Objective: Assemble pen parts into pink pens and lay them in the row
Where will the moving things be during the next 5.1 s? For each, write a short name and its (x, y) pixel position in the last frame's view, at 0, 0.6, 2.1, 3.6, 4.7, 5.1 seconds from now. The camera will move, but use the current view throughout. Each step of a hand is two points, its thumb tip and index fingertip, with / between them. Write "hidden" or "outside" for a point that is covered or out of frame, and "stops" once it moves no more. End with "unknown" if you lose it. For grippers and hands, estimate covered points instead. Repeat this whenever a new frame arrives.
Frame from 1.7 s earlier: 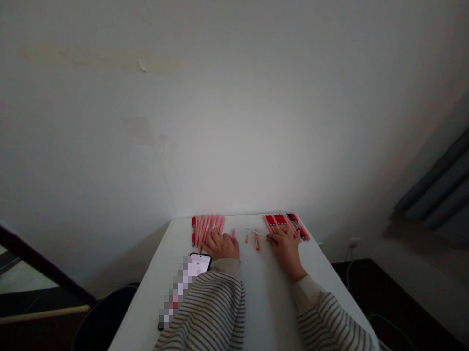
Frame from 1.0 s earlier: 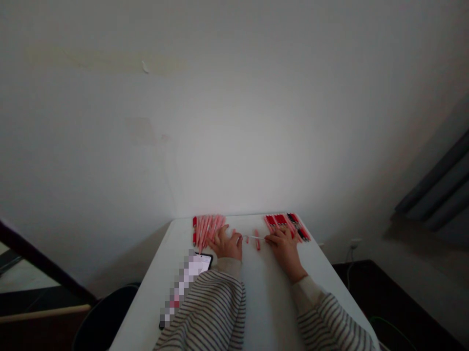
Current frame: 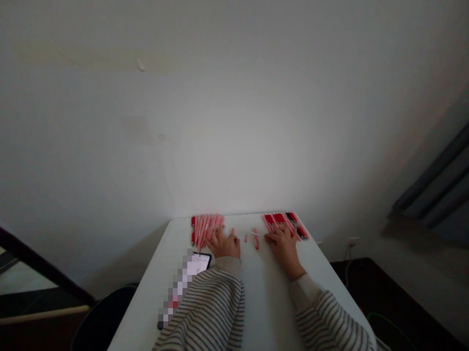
white ink refill: (256, 234) (253, 238) (240, 233) stops
left hand: (236, 241)/(236, 239) (244, 241)/(241, 236) (238, 246)/(234, 236) (240, 248)/(233, 235) (246, 239)/(245, 240) (248, 241)/(249, 240)
right hand: (267, 238)/(264, 237) (266, 238)/(262, 238) (268, 238)/(264, 233) (254, 238)/(249, 234) (265, 237)/(260, 234) (262, 240)/(257, 236)

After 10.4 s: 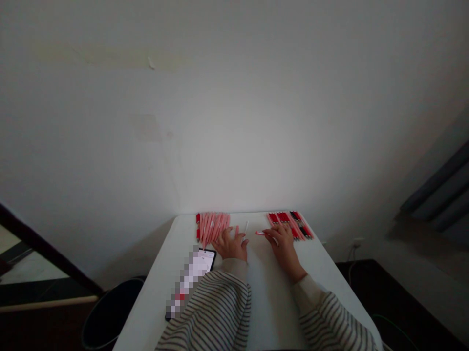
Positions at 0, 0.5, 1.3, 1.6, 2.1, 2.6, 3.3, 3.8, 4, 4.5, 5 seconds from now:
white ink refill: (245, 229) (245, 229) (245, 229) (245, 229) (245, 230) (246, 230) (250, 230) (253, 233) (254, 236) (255, 237) (255, 240)
right hand: (268, 235)/(264, 232) (270, 233)/(268, 230) (268, 234)/(267, 232) (269, 234)/(268, 230) (263, 239)/(262, 237) (262, 239)/(262, 236) (268, 234)/(266, 233) (277, 230)/(274, 227) (275, 231)/(272, 229) (272, 233)/(269, 232) (266, 237)/(263, 236)

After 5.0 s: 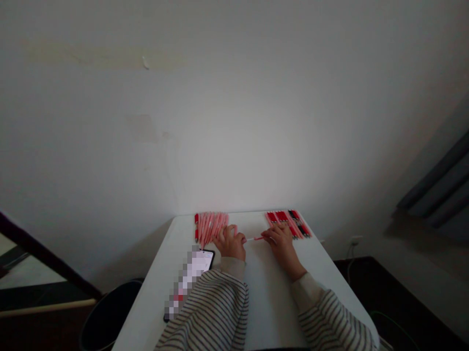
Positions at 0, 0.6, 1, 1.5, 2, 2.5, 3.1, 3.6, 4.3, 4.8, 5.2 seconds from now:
white ink refill: (254, 239) (252, 236) (245, 227) (249, 229) (252, 233) (253, 238) (254, 239) (257, 231) stops
pink upper pen barrel with red clip: (260, 238) (265, 234) (267, 231) (266, 233) (268, 231) (262, 236) (259, 239) (266, 232) stops
left hand: (242, 239)/(244, 241) (238, 236)/(240, 237) (236, 235)/(235, 235) (238, 236)/(239, 234) (237, 235)/(239, 237) (241, 238)/(242, 239) (242, 238)/(244, 239) (240, 239)/(238, 232) stops
right hand: (264, 236)/(262, 235) (270, 232)/(268, 231) (273, 232)/(271, 229) (272, 233)/(270, 230) (276, 231)/(273, 228) (268, 234)/(265, 233) (264, 237)/(261, 236) (271, 232)/(267, 231) stops

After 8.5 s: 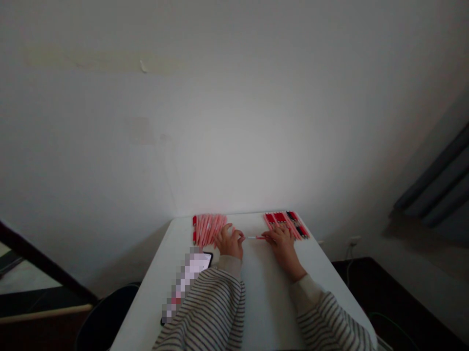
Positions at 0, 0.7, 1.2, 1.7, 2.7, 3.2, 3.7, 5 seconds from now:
pink lower pen barrel: hidden (233, 233) (238, 232) (240, 233) (241, 234) (242, 235) (245, 235) (248, 238)
left hand: (241, 235)/(242, 237) (234, 237)/(229, 236) (234, 236)/(232, 236) (236, 234)/(235, 234) (234, 234)/(235, 234) (234, 233)/(235, 233) (237, 234)/(238, 235) (243, 237)/(243, 237)

